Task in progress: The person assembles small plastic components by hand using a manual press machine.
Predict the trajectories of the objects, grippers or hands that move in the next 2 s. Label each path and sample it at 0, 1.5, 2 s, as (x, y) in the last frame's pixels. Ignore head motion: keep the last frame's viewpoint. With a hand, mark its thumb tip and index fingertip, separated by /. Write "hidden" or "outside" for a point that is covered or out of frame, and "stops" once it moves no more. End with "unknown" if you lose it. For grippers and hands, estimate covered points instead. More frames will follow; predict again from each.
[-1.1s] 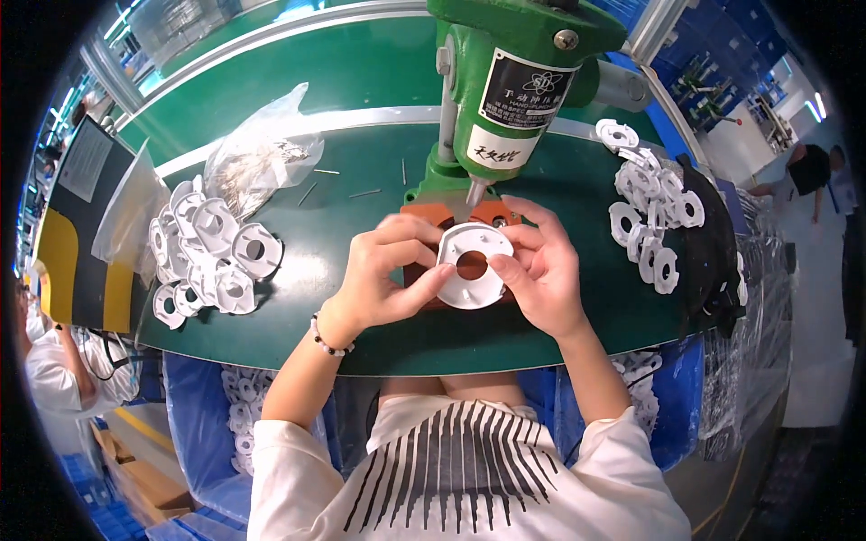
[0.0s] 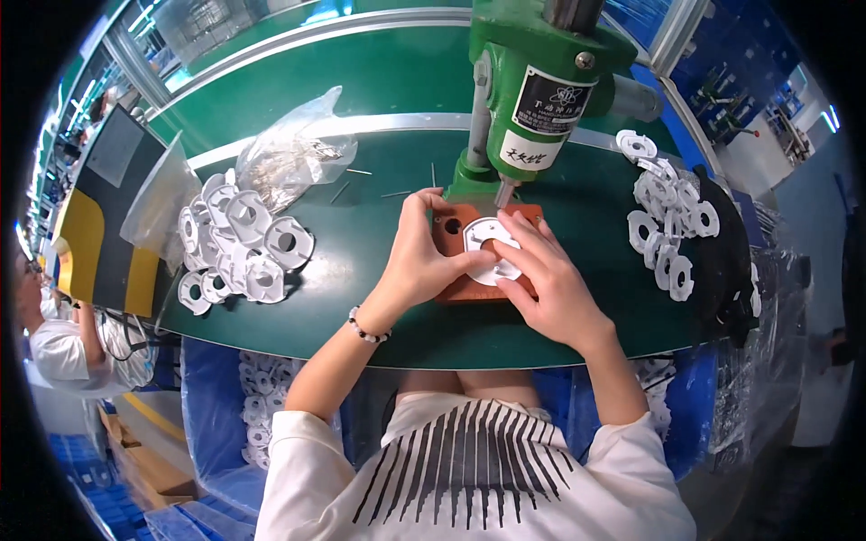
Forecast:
small thin metal pin: hidden (502, 291) (474, 211)
left hand: (481, 249)/(444, 211) (487, 291)/(497, 279) (474, 195)/(473, 191)
right hand: (502, 280)/(501, 244) (508, 292)/(525, 276) (486, 298)/(497, 279)

